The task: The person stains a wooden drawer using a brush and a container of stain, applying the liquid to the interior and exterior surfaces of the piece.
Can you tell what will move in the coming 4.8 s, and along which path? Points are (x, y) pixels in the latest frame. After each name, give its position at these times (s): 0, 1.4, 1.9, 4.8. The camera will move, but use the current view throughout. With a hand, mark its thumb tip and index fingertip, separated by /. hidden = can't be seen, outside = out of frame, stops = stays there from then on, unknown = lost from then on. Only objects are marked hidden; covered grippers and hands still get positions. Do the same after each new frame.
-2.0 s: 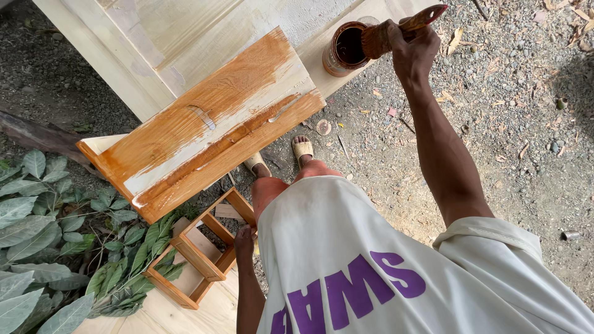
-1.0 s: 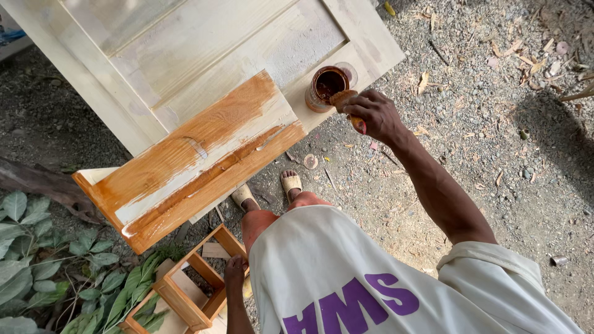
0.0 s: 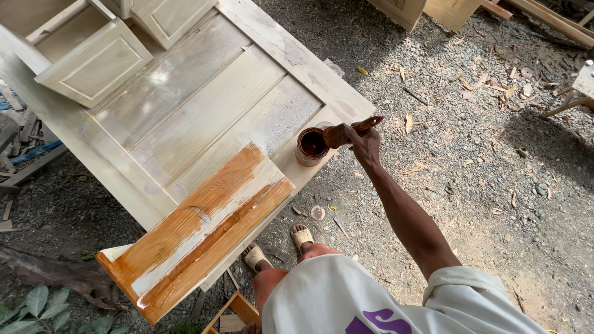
wooden-handled paintbrush: (347, 133) (229, 217) (214, 225) (300, 131)
wooden drawer: (199, 230) (258, 182) (250, 183) (258, 189)
left hand: (238, 309)/(243, 310) (153, 215)/(180, 208) (145, 219)/(181, 209) (147, 224)/(181, 220)
right hand: (348, 129)/(349, 130) (229, 226)/(233, 209) (206, 229)/(214, 215) (293, 128)/(299, 128)

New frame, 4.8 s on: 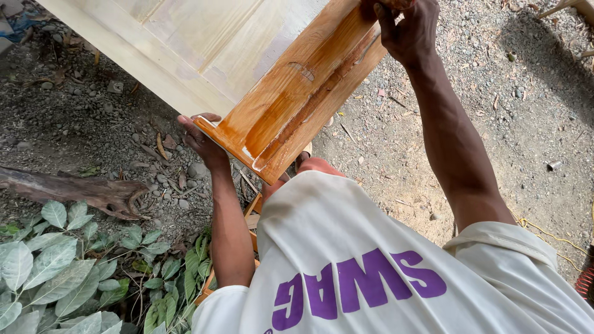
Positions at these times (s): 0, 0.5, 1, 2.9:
wooden-handled paintbrush: (385, 6) (271, 128) (304, 85) (324, 12)
wooden drawer: (302, 88) (299, 84) (289, 77) (286, 81)
left hand: (180, 122)/(214, 122) (181, 117)/(214, 115) (172, 121)/(199, 109) (175, 114)/(205, 114)
right hand: outside/(385, 1) (267, 136)/(267, 127) (295, 93)/(299, 80) (307, 8)/(301, 15)

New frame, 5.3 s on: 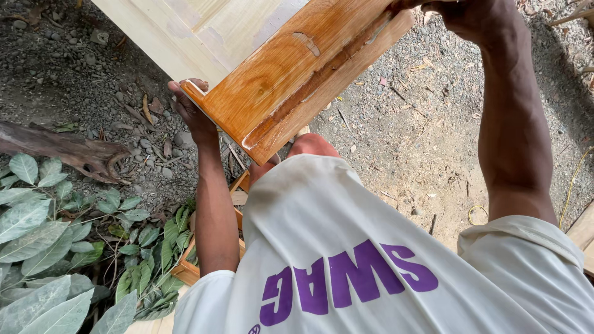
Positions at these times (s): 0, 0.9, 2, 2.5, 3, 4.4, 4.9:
wooden-handled paintbrush: hidden (382, 72) (308, 196) (383, 68) outside outside outside
wooden drawer: (302, 65) (319, 67) stops
left hand: (170, 92)/(202, 91) (212, 191)/(224, 174) (292, 202)/(300, 194) (294, 184)/(297, 185) (294, 181)/(296, 185) (303, 186)/(306, 190) (302, 183)/(305, 188)

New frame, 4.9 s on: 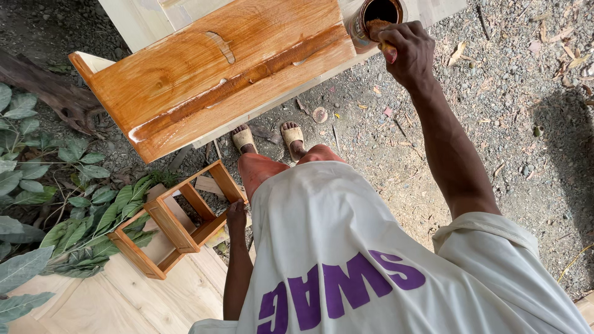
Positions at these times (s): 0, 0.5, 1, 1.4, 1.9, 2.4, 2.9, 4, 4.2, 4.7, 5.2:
wooden-handled paintbrush: (384, 41) (396, 58) (418, 41) (397, 81) (308, 110) (252, 99) (214, 103) (157, 82) (156, 83) (164, 86) (158, 91)
wooden drawer: (218, 71) (218, 71) (218, 71) (218, 71) (188, 71) (149, 50) (150, 37) (134, 78) (131, 87) (119, 61) (129, 65)
left hand: (240, 195)/(245, 200) (241, 195)/(245, 200) (201, 180)/(180, 183) (159, 155)/(107, 152) (125, 143)/(100, 126) (85, 86)/(27, 67) (85, 66)/(12, 49) unknown
right hand: (385, 36)/(386, 38) (390, 61)/(395, 56) (425, 41)/(429, 39) (409, 85)/(402, 86) (319, 105)/(314, 96) (262, 93)/(259, 89) (219, 96)/(218, 92) (158, 75)/(164, 74) (152, 76)/(160, 74) (163, 62)/(170, 68) (156, 71)/(165, 73)

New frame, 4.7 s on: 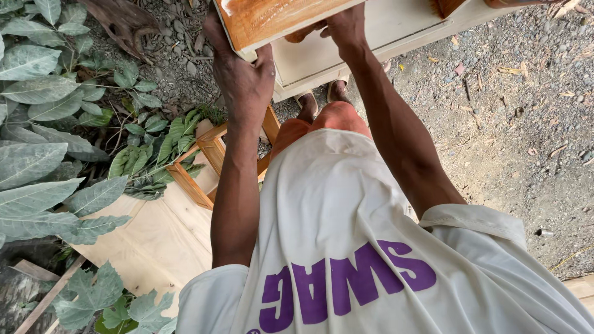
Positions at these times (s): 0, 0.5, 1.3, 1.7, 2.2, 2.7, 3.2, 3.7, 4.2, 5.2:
wooden-handled paintbrush: (308, 31) (294, 35) (351, 5) outside (333, 14) (288, 37) (383, 4) (339, 23) (291, 45) (287, 57)
wooden drawer: (325, 19) (338, 24) (332, 22) (322, 12) (320, 10) (343, 7) (333, 11) (327, 11) (336, 12) (334, 15)
right hand: (319, 0)/(318, 6) (302, 9)/(306, 10) outside outside (327, 17)/(322, 16) (290, 17)/(296, 26) outside outside (291, 37)/(297, 33) (283, 63)/(287, 55)

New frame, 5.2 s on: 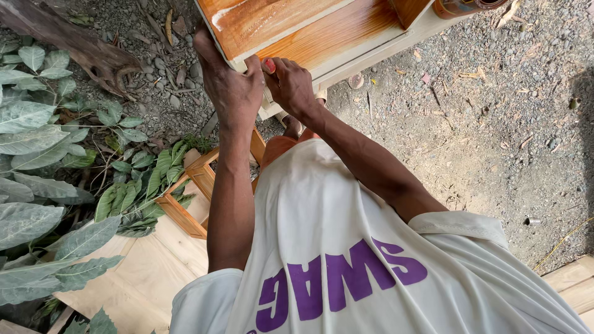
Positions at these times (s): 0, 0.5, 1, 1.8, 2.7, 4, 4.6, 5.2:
wooden-handled paintbrush: (271, 67) (383, 24) (301, 71) (341, 65) (408, 23) (361, 21) (278, 58) (299, 44)
wooden drawer: (311, 26) (313, 35) (315, 40) (309, 44) (307, 40) (307, 40) (318, 39) (319, 34)
right hand: (268, 72)/(271, 64) (391, 12)/(391, 9) (290, 76)/(289, 71) (339, 63)/(343, 58) (398, 28)/(405, 25) (366, 19)/(368, 14) (278, 60)/(280, 58) (308, 23)/(308, 24)

